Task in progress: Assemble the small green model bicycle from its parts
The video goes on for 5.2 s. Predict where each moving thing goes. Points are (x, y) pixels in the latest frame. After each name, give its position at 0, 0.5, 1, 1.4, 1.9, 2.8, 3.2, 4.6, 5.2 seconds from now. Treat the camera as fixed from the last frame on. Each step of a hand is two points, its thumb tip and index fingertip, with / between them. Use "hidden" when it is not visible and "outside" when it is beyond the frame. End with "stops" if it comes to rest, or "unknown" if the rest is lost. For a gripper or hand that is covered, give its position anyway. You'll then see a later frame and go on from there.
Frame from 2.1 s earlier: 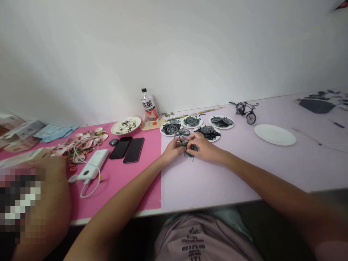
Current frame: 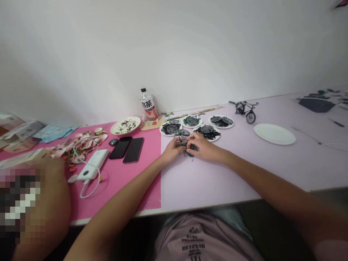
small green model bicycle: (185, 142) (184, 142) (184, 141) (184, 141) (184, 141) (185, 140) (185, 139) (183, 134) (184, 133)
left hand: (186, 148)/(185, 140) (185, 148)/(185, 140) (186, 149)/(185, 140) (185, 151)/(185, 139) (185, 148)/(186, 139) (186, 149)/(186, 140) (186, 149)/(184, 137) (186, 148)/(180, 135) (184, 145)/(182, 135)
right hand: (187, 151)/(188, 151) (187, 150)/(188, 149) (188, 149)/(188, 150) (188, 149)/(187, 150) (188, 149)/(189, 150) (188, 152)/(189, 153) (188, 150)/(188, 152) (188, 141)/(187, 140) (188, 138)/(191, 137)

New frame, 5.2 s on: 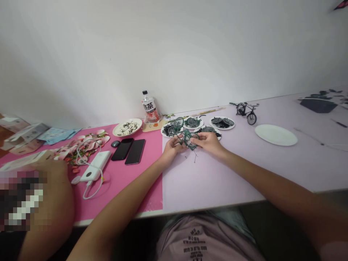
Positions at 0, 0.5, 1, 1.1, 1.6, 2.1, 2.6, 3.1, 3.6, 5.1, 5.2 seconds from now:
small green model bicycle: (185, 135) (186, 131) (187, 133) (186, 132) (175, 132) (170, 133) stops
left hand: (185, 147)/(183, 137) (186, 146)/(186, 137) (188, 139)/(189, 138) (186, 136)/(188, 138) (182, 135)/(183, 138) (180, 137)/(177, 137) (181, 139)/(178, 138) stops
right hand: (190, 139)/(192, 139) (194, 136)/(194, 134) (193, 138)/(189, 137) (192, 139)/(187, 137) (188, 145)/(181, 144) (196, 134)/(192, 134) (197, 137)/(193, 138) (203, 146)/(198, 148) (197, 150)/(196, 152) (195, 154)/(189, 150) (194, 154)/(188, 150)

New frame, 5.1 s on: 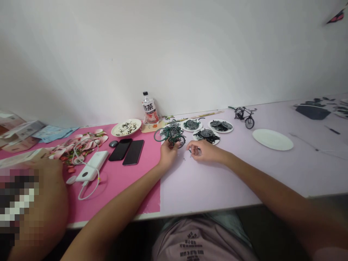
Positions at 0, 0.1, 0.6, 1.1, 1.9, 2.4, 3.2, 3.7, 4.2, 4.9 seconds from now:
right hand: (194, 157)/(188, 152) (192, 156)/(187, 153) (189, 147)/(191, 142) (188, 147)/(192, 141) (189, 145)/(193, 141) (189, 145)/(194, 140) (188, 143)/(194, 137) (187, 142)/(193, 138) (187, 142)/(193, 138) (188, 142)/(189, 138)

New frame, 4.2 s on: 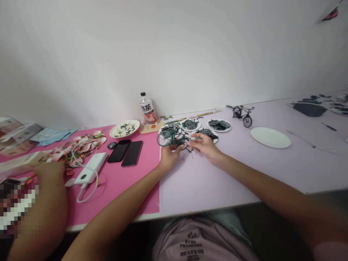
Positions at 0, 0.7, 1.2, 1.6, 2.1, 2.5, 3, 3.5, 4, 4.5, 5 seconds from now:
right hand: (186, 142)/(191, 137) (186, 142)/(188, 138) (187, 142)/(187, 137) (186, 142)/(187, 138) (186, 143)/(187, 139) (186, 143)/(187, 139) (186, 142)/(187, 139) (185, 142)/(186, 140) (186, 141)/(187, 139) (184, 156)/(182, 158) (184, 159)/(182, 162)

